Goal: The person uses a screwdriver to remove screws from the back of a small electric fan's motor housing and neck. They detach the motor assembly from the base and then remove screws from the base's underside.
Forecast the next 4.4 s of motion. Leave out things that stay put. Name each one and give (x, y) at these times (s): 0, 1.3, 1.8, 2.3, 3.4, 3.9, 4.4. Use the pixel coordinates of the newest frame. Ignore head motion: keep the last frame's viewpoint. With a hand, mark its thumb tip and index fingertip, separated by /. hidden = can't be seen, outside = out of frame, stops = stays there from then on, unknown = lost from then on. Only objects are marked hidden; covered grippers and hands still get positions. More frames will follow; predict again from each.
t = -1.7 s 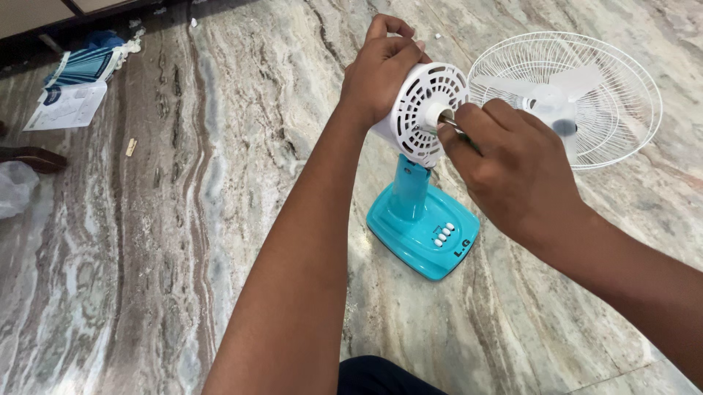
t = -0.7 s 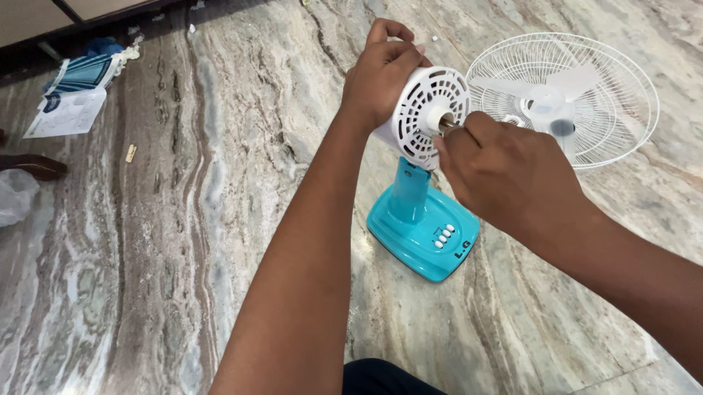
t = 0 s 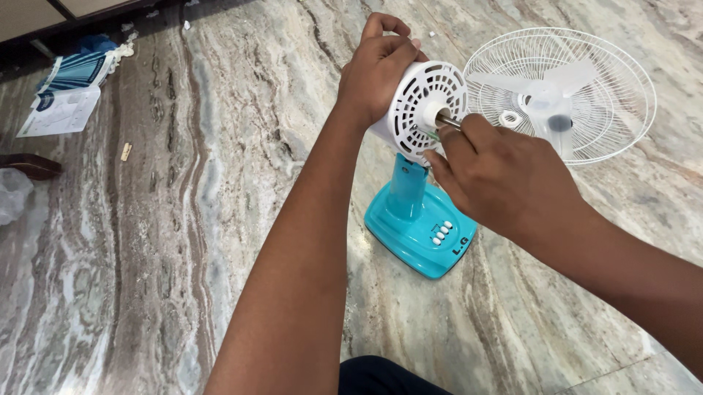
white and teal table fan body: (413, 145) (413, 146) (416, 149) (411, 130) (406, 128) stops
green screwdriver: (435, 136) (456, 142) (438, 140) (454, 130) (449, 134) (431, 146) (429, 149)
left hand: (416, 45)/(422, 62) (413, 47)/(423, 63) (393, 36)/(412, 41) (458, 160)/(368, 130) (436, 141)/(379, 105) (426, 141)/(383, 101) (410, 157)/(428, 158)
right hand: (437, 160)/(448, 135) (453, 156)/(444, 134) (450, 160)/(454, 142) (458, 166)/(444, 126) (454, 160)/(421, 120) (436, 180)/(428, 168) (436, 191)/(428, 183)

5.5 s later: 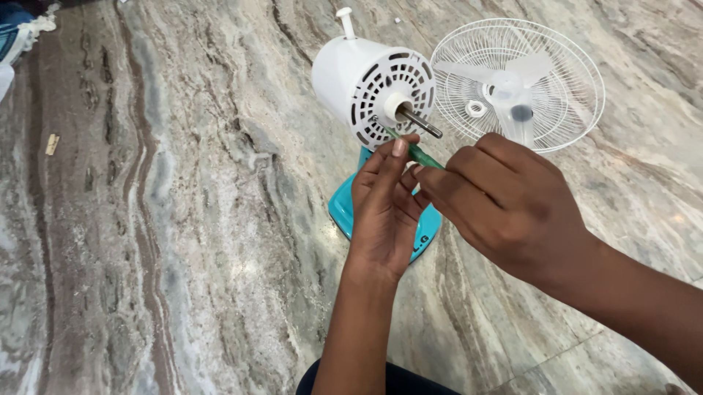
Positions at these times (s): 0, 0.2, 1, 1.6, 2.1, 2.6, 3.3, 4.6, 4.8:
left hand: (396, 147)/(414, 140) (398, 149)/(412, 138) (409, 152)/(421, 136) (407, 157)/(417, 134) (403, 155)/(415, 134) (400, 149)/(412, 135) (407, 149)/(415, 125) (402, 145)/(416, 135) (400, 146)/(416, 126)

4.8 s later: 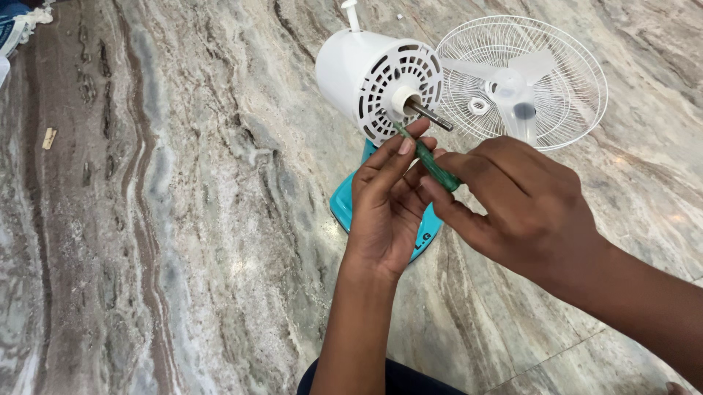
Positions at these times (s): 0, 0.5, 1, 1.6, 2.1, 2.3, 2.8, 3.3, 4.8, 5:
green screwdriver: (429, 162) (425, 155) (431, 154) (427, 158) (425, 156) (427, 156) (428, 157) (405, 133) (424, 147) (426, 151)
left hand: (405, 143)/(421, 123) (406, 143)/(416, 133) (415, 143)/(424, 130) (412, 144)/(412, 146) (411, 143)/(421, 137) (413, 146)/(424, 134) (412, 145)/(423, 128) (408, 148)/(416, 141) (405, 144)/(418, 128) (413, 140)/(423, 127)

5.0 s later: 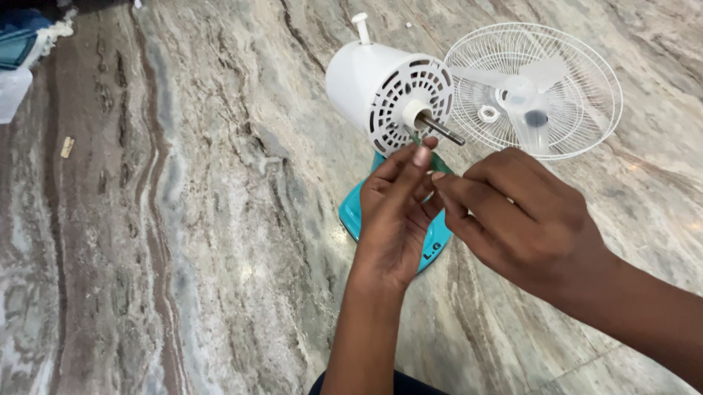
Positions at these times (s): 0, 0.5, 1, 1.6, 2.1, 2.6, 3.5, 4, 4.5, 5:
green screwdriver: (437, 163) (443, 170) (439, 165) (439, 160) (442, 152) (446, 147) (455, 156) (457, 165) (451, 163) (451, 168)
left hand: (424, 152)/(434, 139) (429, 157)/(429, 143) (425, 158)/(430, 139) (425, 155)/(428, 141) (429, 158)/(350, 91) (426, 147)/(375, 87) (432, 141)/(372, 88) (430, 146)/(373, 86) (431, 146)/(373, 87) (409, 145)/(374, 107)
right hand: (447, 201)/(452, 186) (448, 203)/(452, 186) (444, 201)/(448, 180) (454, 197)/(451, 180) (456, 178)/(450, 156) (461, 169)/(453, 147) (450, 167)/(450, 146) (447, 173)/(445, 151) (445, 171)/(445, 153) (447, 171)/(445, 156)

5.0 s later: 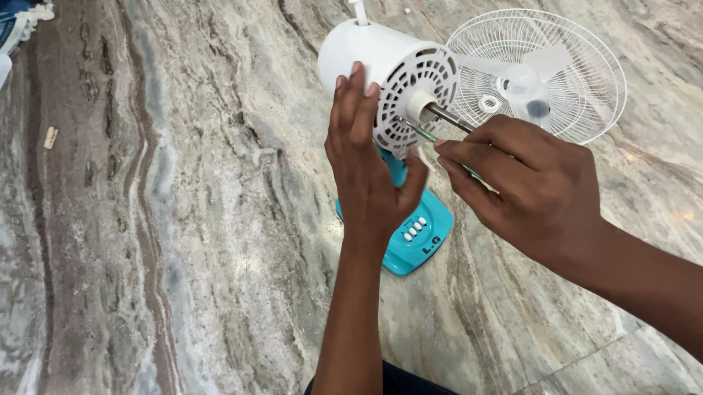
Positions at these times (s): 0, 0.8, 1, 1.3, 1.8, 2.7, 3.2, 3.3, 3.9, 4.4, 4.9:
white and teal table fan body: (397, 123) (389, 105) (392, 103) (395, 101) (394, 102) (389, 113) (389, 127) (394, 122) (398, 118) stops
green screwdriver: (455, 160) (438, 141) (439, 140) (431, 127) (432, 129) (465, 139) (455, 149) (452, 152) (459, 149) (461, 142) (442, 135)
left hand: (410, 136)/(373, 94) (395, 123)/(395, 114) (396, 122)/(396, 114) (404, 124)/(395, 119) (403, 122)/(402, 109) (387, 122)/(377, 120) (430, 158)/(351, 81) (433, 143)/(367, 76) (435, 128)/(377, 71) stops
right hand: (450, 163)/(448, 148) (450, 163)/(437, 152) (463, 168)/(438, 152) (464, 159)/(449, 136) (460, 156)/(445, 133) (474, 148)/(471, 125) (462, 166)/(457, 143) (459, 165)/(457, 143) (461, 156)/(462, 136) (464, 153)/(464, 129) (472, 153)/(463, 137)

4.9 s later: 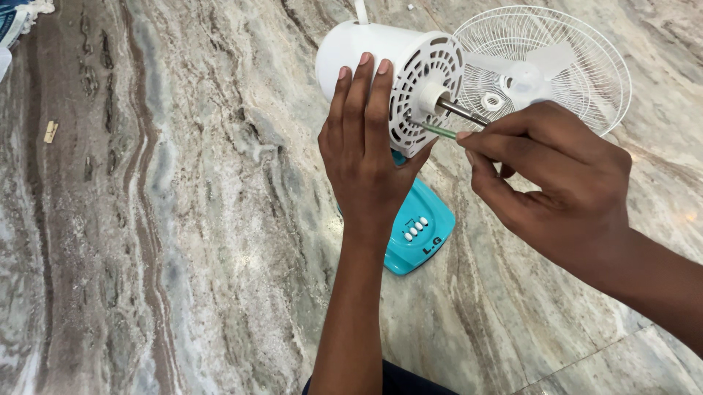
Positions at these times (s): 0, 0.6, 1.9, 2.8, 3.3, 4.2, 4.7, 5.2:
white and teal table fan body: (404, 117) (423, 116) (408, 131) (390, 147) (385, 151) (339, 141) (357, 131) (328, 143)
green screwdriver: (448, 134) (457, 146) (597, 59) (517, 170) (480, 170) (395, 256) (412, 210) (429, 165)
small metal screw: (413, 121) hidden (546, 70) (495, 179) (494, 181) (491, 188) (491, 188) hidden
left hand: (440, 127)/(384, 69) (435, 126)/(408, 81) (441, 140)/(386, 90) (414, 166)/(328, 126) (408, 171)/(380, 154) (384, 167)/(370, 146) (389, 161)/(378, 132) (372, 167)/(342, 137)
right hand: (478, 153)/(470, 137) (439, 148)/(446, 123) (551, 84)/(565, 99) (501, 178)/(512, 180) (470, 179)/(463, 172) (378, 267)/(365, 253) outside (404, 173)/(392, 165)

